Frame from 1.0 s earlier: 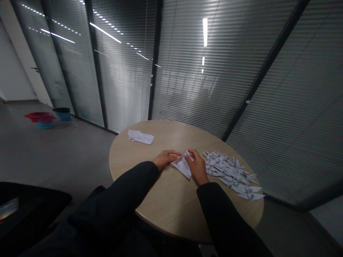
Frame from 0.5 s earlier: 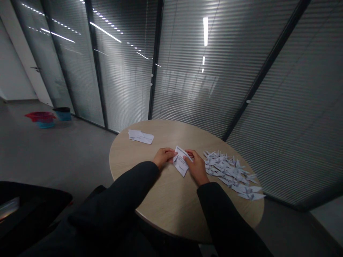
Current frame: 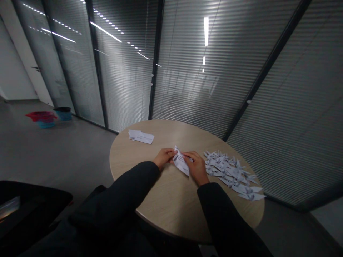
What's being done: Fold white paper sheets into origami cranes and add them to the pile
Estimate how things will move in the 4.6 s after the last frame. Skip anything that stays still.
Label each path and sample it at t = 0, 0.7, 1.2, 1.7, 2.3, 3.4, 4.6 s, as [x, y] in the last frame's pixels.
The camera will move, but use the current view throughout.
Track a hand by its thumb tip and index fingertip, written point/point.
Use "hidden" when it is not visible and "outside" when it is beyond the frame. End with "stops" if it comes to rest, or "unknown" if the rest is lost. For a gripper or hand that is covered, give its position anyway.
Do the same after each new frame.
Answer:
partly folded white printed paper: [181, 161] [180, 161] [182, 165] [181, 167] [177, 158] [181, 149] [182, 145]
left hand: [179, 152]/[178, 156] [176, 152]/[174, 152] [182, 157]/[181, 159] [182, 160]/[181, 161] [176, 150]/[176, 151] [176, 151]/[176, 144] [174, 146]/[172, 142]
right hand: [184, 156]/[181, 154] [185, 155]/[184, 156] [185, 157]/[184, 159] [182, 158]/[184, 155] [184, 159]/[180, 152] [186, 154]/[187, 148] [191, 152]/[191, 148]

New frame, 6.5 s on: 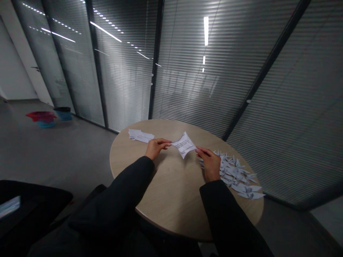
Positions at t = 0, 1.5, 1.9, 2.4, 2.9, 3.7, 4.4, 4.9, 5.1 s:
partly folded white printed paper: [184, 145] [181, 151] [181, 151] [177, 149] [178, 158] [181, 149] [183, 144] stops
left hand: [171, 144]/[171, 142] [177, 150]/[174, 142] [177, 150]/[173, 143] [178, 149]/[176, 147] [179, 154]/[181, 147] [176, 148]/[177, 143] [171, 142]/[171, 140] [175, 150]/[176, 140] [176, 151]/[176, 142]
right hand: [197, 149]/[197, 147] [187, 153]/[189, 150] [186, 154]/[188, 151] [185, 153]/[184, 150] [185, 157]/[183, 151] [188, 153]/[189, 151] [191, 152]/[192, 150] [189, 154]/[190, 151] [188, 154]/[188, 152]

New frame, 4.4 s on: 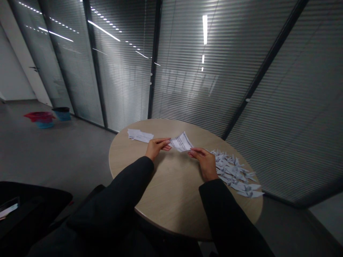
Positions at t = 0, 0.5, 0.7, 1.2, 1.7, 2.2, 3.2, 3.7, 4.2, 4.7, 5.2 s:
left hand: [170, 141]/[171, 139] [174, 150]/[175, 140] [175, 150]/[175, 141] [175, 149]/[174, 141] [175, 149]/[174, 145] [174, 147]/[174, 145] [172, 143]/[172, 141] [169, 140]/[170, 141] [174, 146]/[173, 144] [174, 145]/[172, 146] [176, 149]/[174, 148]
right hand: [190, 151]/[191, 149] [188, 153]/[189, 150] [187, 153]/[187, 151] [188, 152]/[190, 151] [189, 152]/[192, 144] [190, 150]/[192, 146] [192, 150]/[192, 149] [191, 151]/[191, 148] [187, 153]/[187, 149] [185, 152]/[186, 152] [184, 153]/[184, 153]

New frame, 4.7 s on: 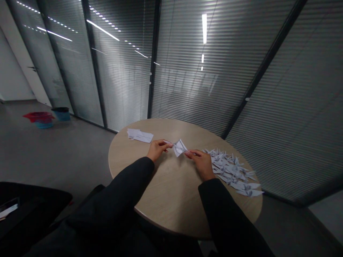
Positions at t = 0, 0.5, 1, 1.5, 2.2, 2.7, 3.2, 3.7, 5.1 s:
partly folded white printed paper: [179, 148] [180, 149] [179, 149] [181, 151] [182, 157] [180, 155] [180, 154] [181, 150] [179, 150]
left hand: [173, 144]/[172, 145] [176, 149]/[173, 148] [176, 148]/[174, 147] [178, 149]/[178, 149] [179, 154]/[179, 146] [178, 153]/[178, 144] [178, 154]/[179, 148] [176, 152]/[177, 143] [174, 145]/[176, 141]

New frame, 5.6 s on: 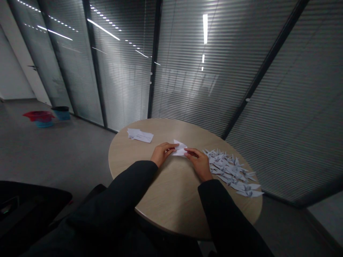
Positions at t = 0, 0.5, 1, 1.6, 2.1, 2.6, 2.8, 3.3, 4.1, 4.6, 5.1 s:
left hand: [176, 151]/[179, 145] [176, 150]/[179, 145] [174, 147]/[176, 145] [176, 148]/[177, 147] [178, 150]/[178, 144] [177, 150]/[179, 145] [178, 150]/[179, 146] [179, 152]/[179, 151] [181, 161]/[181, 154] [180, 159]/[181, 154] [179, 154]/[180, 153]

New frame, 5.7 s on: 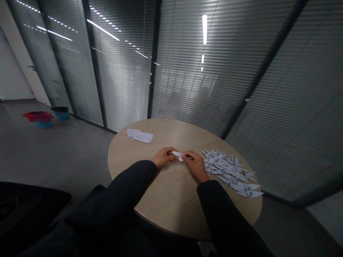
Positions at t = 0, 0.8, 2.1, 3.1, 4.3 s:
left hand: [180, 158]/[179, 154] [173, 151]/[177, 150] [176, 150]/[177, 151] [179, 150]/[176, 154] [179, 153]/[178, 151]

